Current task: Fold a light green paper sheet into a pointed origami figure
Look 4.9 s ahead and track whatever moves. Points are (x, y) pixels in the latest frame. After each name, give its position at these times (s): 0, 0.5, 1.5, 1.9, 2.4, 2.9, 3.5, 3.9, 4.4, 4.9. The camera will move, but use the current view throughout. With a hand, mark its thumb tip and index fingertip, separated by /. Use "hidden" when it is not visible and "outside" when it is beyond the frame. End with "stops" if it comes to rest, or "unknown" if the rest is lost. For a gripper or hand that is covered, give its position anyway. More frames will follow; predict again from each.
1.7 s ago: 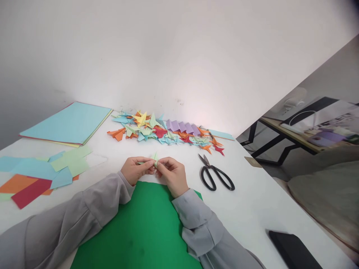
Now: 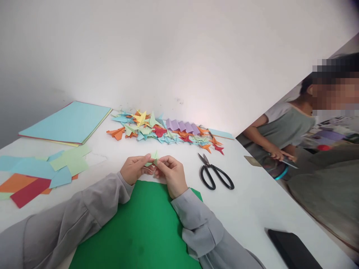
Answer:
left hand: (152, 157)/(156, 162) (153, 161)/(152, 150) (154, 162)/(150, 159) (154, 165)/(151, 161) (155, 168)/(151, 160) (156, 168)/(152, 160) (156, 164)/(152, 161) (158, 170)/(153, 164) (157, 169)/(154, 165) (154, 161)/(149, 159)
right hand: (155, 160)/(158, 163) (153, 161)/(153, 163) (153, 163)/(152, 166) (153, 163)/(152, 167) (155, 161)/(156, 169) (154, 161)/(155, 169) (155, 160)/(155, 170) (152, 161)/(154, 170) (153, 162)/(152, 173) (152, 161)/(155, 176)

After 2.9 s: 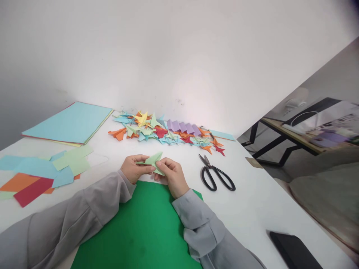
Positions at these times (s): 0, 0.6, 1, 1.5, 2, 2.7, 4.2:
left hand: (157, 169)/(153, 161) (157, 164)/(153, 161) (160, 170)/(155, 165) (158, 170)/(155, 165) (156, 161)/(150, 159) (155, 159)/(151, 160) (158, 174)/(153, 163)

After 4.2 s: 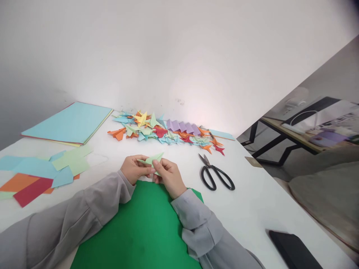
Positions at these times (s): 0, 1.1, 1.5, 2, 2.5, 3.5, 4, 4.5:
light green origami figure: (154, 159) (157, 159) (158, 158) (159, 159) (159, 161) (159, 164) (159, 166) (158, 169)
left hand: (158, 173)/(153, 163) (157, 163)/(153, 163) (157, 166)/(153, 161) (159, 173)/(154, 166) (157, 173)/(156, 166) (157, 163)/(156, 165) (157, 169)/(159, 158) (153, 170)/(161, 171)

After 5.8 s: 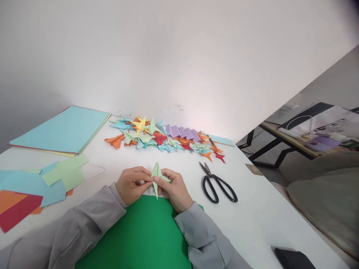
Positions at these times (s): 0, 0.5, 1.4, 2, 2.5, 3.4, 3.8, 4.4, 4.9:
left hand: (151, 181)/(155, 182) (153, 179)/(149, 170) (155, 183)/(153, 179) (155, 181)/(151, 183) (156, 185)/(152, 185) (153, 184)/(153, 184) (154, 181)/(151, 185) (155, 181)/(153, 182) (153, 179)/(152, 185)

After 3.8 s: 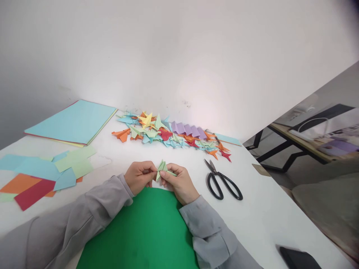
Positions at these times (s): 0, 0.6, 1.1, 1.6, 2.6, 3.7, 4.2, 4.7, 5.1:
left hand: (160, 173)/(156, 177) (161, 174)/(159, 175) (158, 171)/(158, 177) (162, 171)/(159, 177) (162, 177)/(161, 177) (160, 170)/(154, 178) (161, 170)/(154, 176) (163, 172)/(158, 178) (163, 178)/(162, 185)

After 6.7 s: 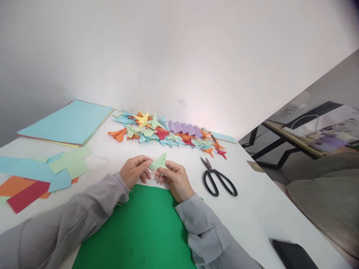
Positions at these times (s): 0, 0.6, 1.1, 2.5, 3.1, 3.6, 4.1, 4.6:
light green origami figure: (159, 163) (156, 163) (156, 164) (151, 164) (149, 163) (151, 164) (152, 164) (150, 161)
left hand: (154, 161)/(153, 163) (154, 165)/(152, 161) (156, 167)/(153, 162) (157, 171)/(145, 165) (158, 167)/(143, 165) stops
right hand: (158, 168)/(156, 169) (156, 169)/(161, 160) (158, 167)/(158, 161) (151, 172)/(152, 176) (151, 171)/(151, 176) (152, 170)/(154, 175) (151, 171)/(155, 176) (158, 163)/(152, 176)

